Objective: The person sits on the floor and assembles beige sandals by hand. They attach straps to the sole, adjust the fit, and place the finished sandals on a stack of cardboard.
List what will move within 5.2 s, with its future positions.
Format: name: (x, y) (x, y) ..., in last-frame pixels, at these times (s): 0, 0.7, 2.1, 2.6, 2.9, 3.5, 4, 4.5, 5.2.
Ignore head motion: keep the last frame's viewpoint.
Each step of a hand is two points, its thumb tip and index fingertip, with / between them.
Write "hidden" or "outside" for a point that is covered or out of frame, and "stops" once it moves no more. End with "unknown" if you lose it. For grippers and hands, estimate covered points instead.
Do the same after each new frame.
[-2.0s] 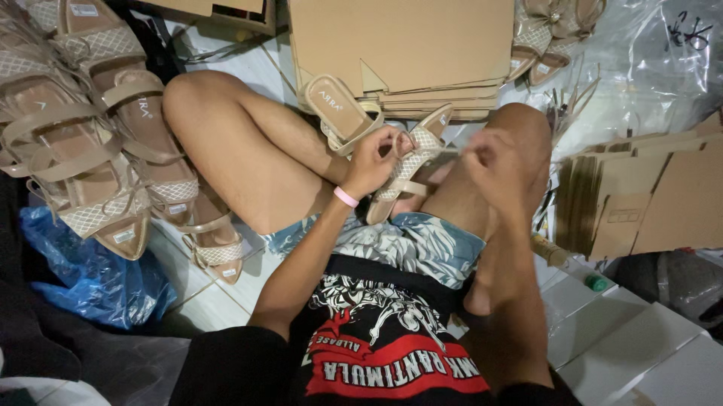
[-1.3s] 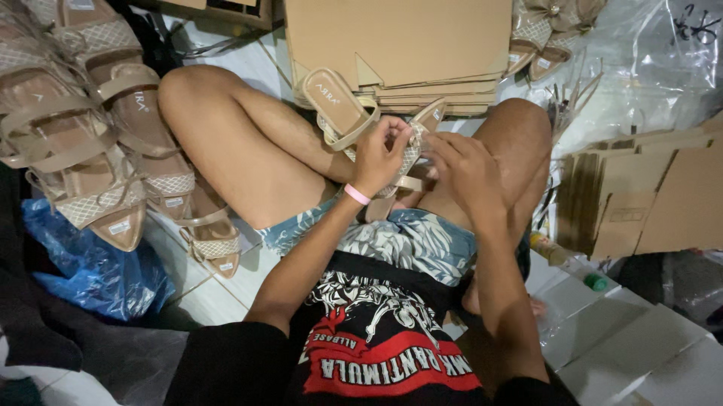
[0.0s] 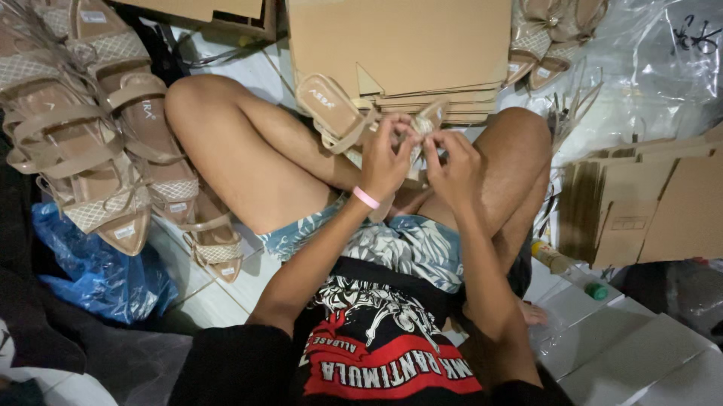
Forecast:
beige sandal with woven strap: (411, 156) (404, 123) (404, 126) (406, 122) (409, 123) (406, 122) (406, 124) (411, 126) (412, 128)
left hand: (415, 137)/(407, 120) (397, 108)/(384, 83) (400, 98)/(386, 84) (400, 111)/(398, 101) (405, 112)/(404, 104) (391, 107)/(392, 93) (396, 99)/(395, 96) (406, 94)/(402, 96) (410, 111)/(402, 94)
right hand: (429, 140)/(431, 137) (409, 112)/(412, 110) (419, 123)/(416, 130) (411, 124)/(412, 109) (416, 121)/(416, 110) (412, 120)/(414, 109) (414, 118)/(416, 114) (421, 124)/(423, 121) (423, 127)/(426, 123)

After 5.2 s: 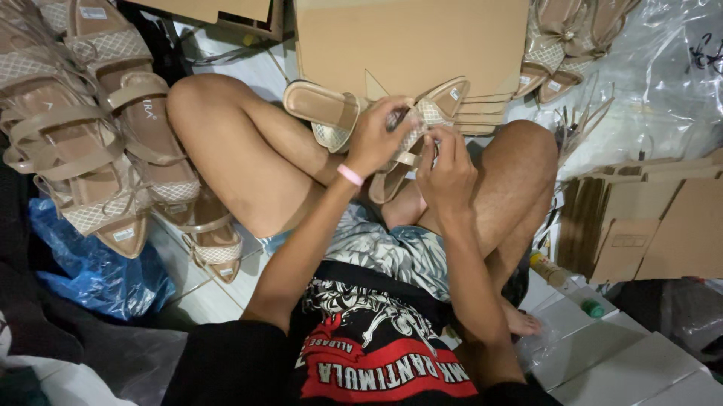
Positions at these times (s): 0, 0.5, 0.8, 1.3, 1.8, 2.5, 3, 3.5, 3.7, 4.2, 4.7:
left hand: (416, 120)/(409, 102) (418, 124)/(420, 108) (415, 124)/(418, 110) (417, 117)/(413, 105) (418, 107)/(415, 98) (418, 106)/(414, 94) (410, 135)/(420, 118) (425, 143)/(424, 133) (424, 142)/(425, 133) (411, 134)/(401, 118) (410, 125)/(411, 110)
right hand: (429, 138)/(432, 135) (431, 137)/(435, 133) (430, 138)/(434, 133) (427, 121)/(428, 121) (423, 127)/(421, 134) (417, 131)/(414, 136) (427, 156)/(433, 149) (456, 142)/(466, 132) (470, 129)/(480, 116) (496, 112)/(484, 113) (461, 121)/(460, 109)

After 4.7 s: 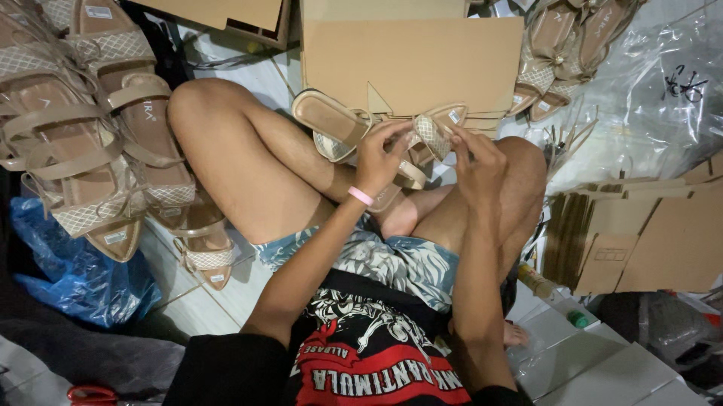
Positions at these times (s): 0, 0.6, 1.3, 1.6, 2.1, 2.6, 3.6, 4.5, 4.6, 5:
left hand: (407, 138)/(408, 123) (412, 136)/(409, 116) (415, 135)/(411, 116) (419, 119)/(417, 116) (414, 120)/(415, 115) (420, 134)/(419, 116) (384, 147)/(394, 133) (401, 142)/(407, 141) stops
right hand: (456, 136)/(456, 124) (461, 139)/(461, 130) (456, 143)/(458, 133) (454, 143)/(457, 135) (454, 144)/(453, 136) (445, 140)/(448, 132) (451, 137)/(449, 120) (448, 140)/(443, 133) stops

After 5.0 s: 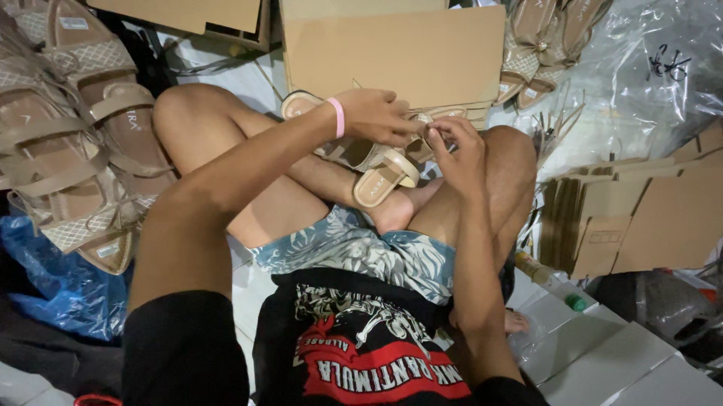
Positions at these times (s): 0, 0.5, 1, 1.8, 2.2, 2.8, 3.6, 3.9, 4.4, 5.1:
left hand: (392, 134)/(401, 136) (409, 154)/(407, 156) (397, 151)/(395, 144) (383, 138)/(391, 136) (395, 131)/(393, 122) (374, 139)/(386, 137) (390, 135)/(388, 125) (395, 153)/(408, 147) (389, 143)/(389, 139) (388, 143)/(391, 137)
right hand: (433, 130)/(433, 123) (439, 127)/(437, 126) (440, 134)/(444, 133) (441, 130)/(443, 125) (426, 129)/(429, 120) (423, 125)/(424, 115) (421, 125)/(421, 117) (420, 125)/(421, 117) (424, 127)/(424, 119) (432, 124)/(429, 121)

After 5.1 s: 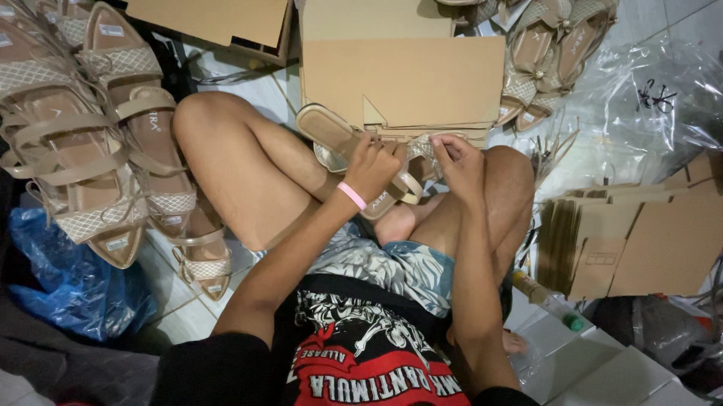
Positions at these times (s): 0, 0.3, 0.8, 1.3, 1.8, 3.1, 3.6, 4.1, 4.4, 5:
beige sandal with woven strap: (407, 170) (409, 170) (410, 171) (409, 177) (397, 182) (318, 204) (326, 205) (319, 212) (332, 206) (419, 127)
left hand: (393, 158)/(395, 153) (399, 153)/(401, 151) (403, 151)/(411, 145) (411, 156)/(410, 154) (386, 176)/(385, 169) (304, 206)/(303, 200) (313, 200)/(299, 179) (320, 210)/(287, 175) (333, 214)/(303, 171) (419, 127)/(408, 91)
right hand: (435, 143)/(433, 140) (433, 147)/(432, 141) (432, 148)/(431, 142) (430, 156)/(431, 149) (411, 175)/(411, 169) (336, 201)/(331, 196) (341, 194)/(336, 180) (338, 189)/(333, 182) (351, 186)/(348, 179) (442, 101)/(442, 98)

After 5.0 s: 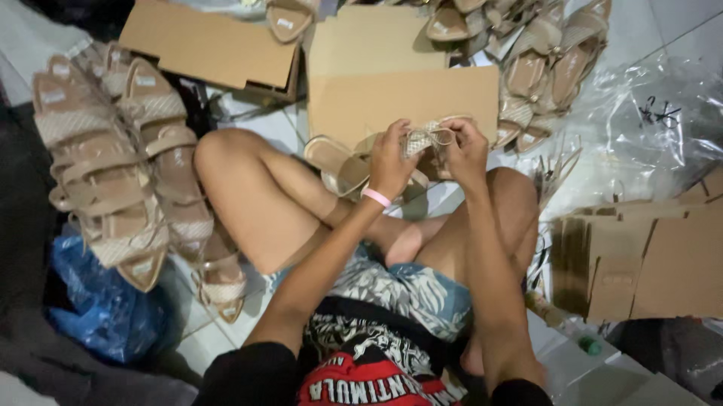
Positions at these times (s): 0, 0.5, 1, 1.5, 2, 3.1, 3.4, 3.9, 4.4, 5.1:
beige sandal with woven strap: (420, 152) (431, 165) (457, 161) (415, 156) (409, 164) (397, 161) stops
beige sandal with woven strap: (341, 168) (341, 169) (340, 169) (321, 84) stops
left hand: (420, 152)/(407, 120) (406, 196)/(393, 160) (328, 162)/(330, 149) (396, 144)/(391, 133) (399, 146)/(399, 143) (401, 170)/(390, 143) (385, 142)/(390, 149) (393, 147)/(394, 146) (391, 145)/(390, 147) (394, 144)/(392, 138)
right hand: (442, 127)/(442, 124) (463, 137)/(465, 133) (505, 127)/(505, 124) (424, 137)/(422, 135) (424, 138)/(426, 135) (405, 162)/(414, 152) (407, 170)/(422, 155) (401, 168)/(406, 160) (399, 163)/(406, 161) (403, 161)/(408, 161)

